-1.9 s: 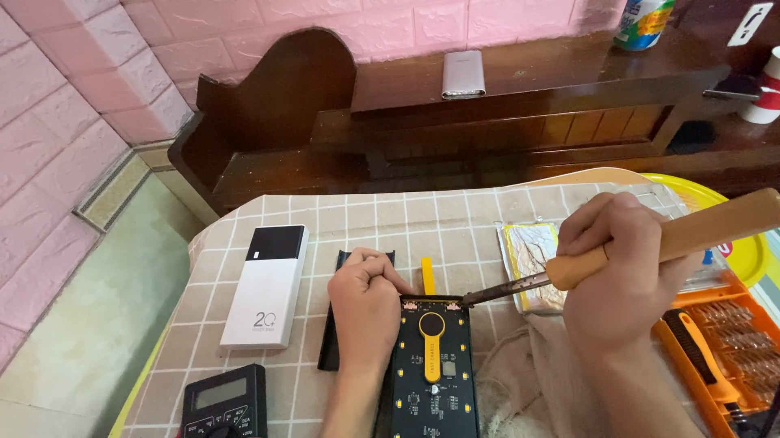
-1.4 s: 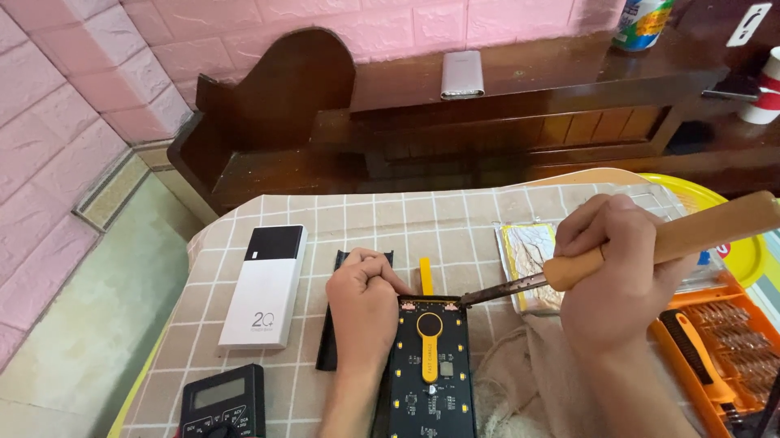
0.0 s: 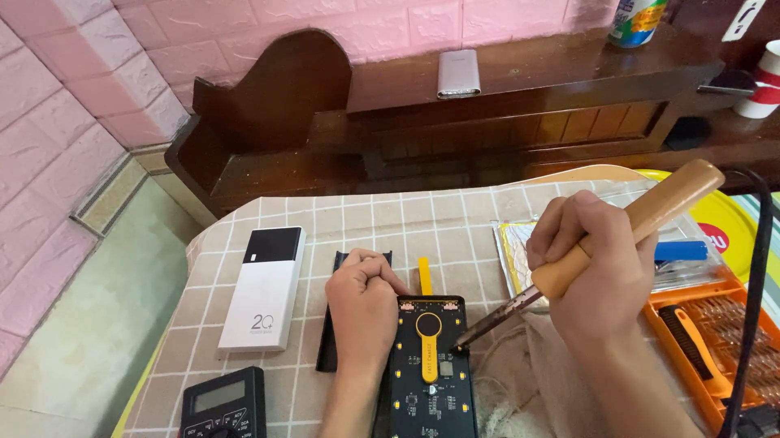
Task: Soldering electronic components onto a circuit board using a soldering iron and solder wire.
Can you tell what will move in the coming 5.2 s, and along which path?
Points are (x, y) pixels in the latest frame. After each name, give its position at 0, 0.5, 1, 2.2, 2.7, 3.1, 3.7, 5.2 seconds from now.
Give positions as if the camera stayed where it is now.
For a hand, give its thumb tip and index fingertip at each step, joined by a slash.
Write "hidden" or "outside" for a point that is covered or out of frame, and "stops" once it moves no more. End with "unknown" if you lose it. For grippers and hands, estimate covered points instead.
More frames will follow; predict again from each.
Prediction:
soldering iron with wooden handle: (570, 266) (571, 268) (566, 269) (557, 275) (543, 286) stops
right hand: (575, 205)/(563, 256) (575, 204)/(564, 259) (578, 202)/(562, 264) (565, 205)/(554, 265) (540, 218)/(537, 279) stops

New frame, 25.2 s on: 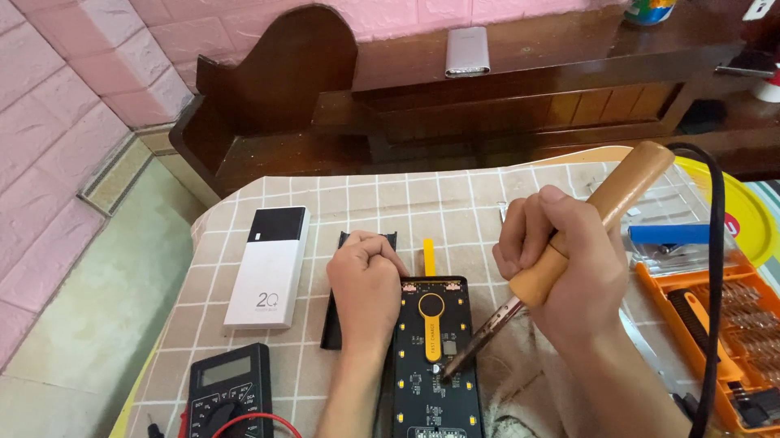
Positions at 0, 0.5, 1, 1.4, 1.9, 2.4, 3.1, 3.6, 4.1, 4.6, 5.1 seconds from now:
soldering iron with wooden handle: (550, 269) (552, 269) (549, 270) (549, 269) (547, 271) (547, 270) (548, 272) (554, 272) (570, 281) (567, 282) (579, 280)
left hand: (379, 277)/(408, 279) (377, 276)/(407, 279) (379, 277)/(407, 279) (378, 276)/(408, 279) (378, 277)/(408, 279) (378, 277)/(408, 279) (379, 278)/(407, 280) (376, 275)/(406, 278) (373, 269)/(401, 278) (401, 225)/(435, 283) (376, 224)/(428, 283)
right hand: (545, 199)/(545, 264) (548, 198)/(545, 263) (546, 200)/(541, 266) (547, 200)/(544, 263) (544, 201)/(541, 266) (541, 201)/(541, 266) (541, 202)/(538, 267) (546, 205)/(540, 269) (519, 270)/(537, 288) (539, 240)/(546, 282) (558, 236)/(567, 278)

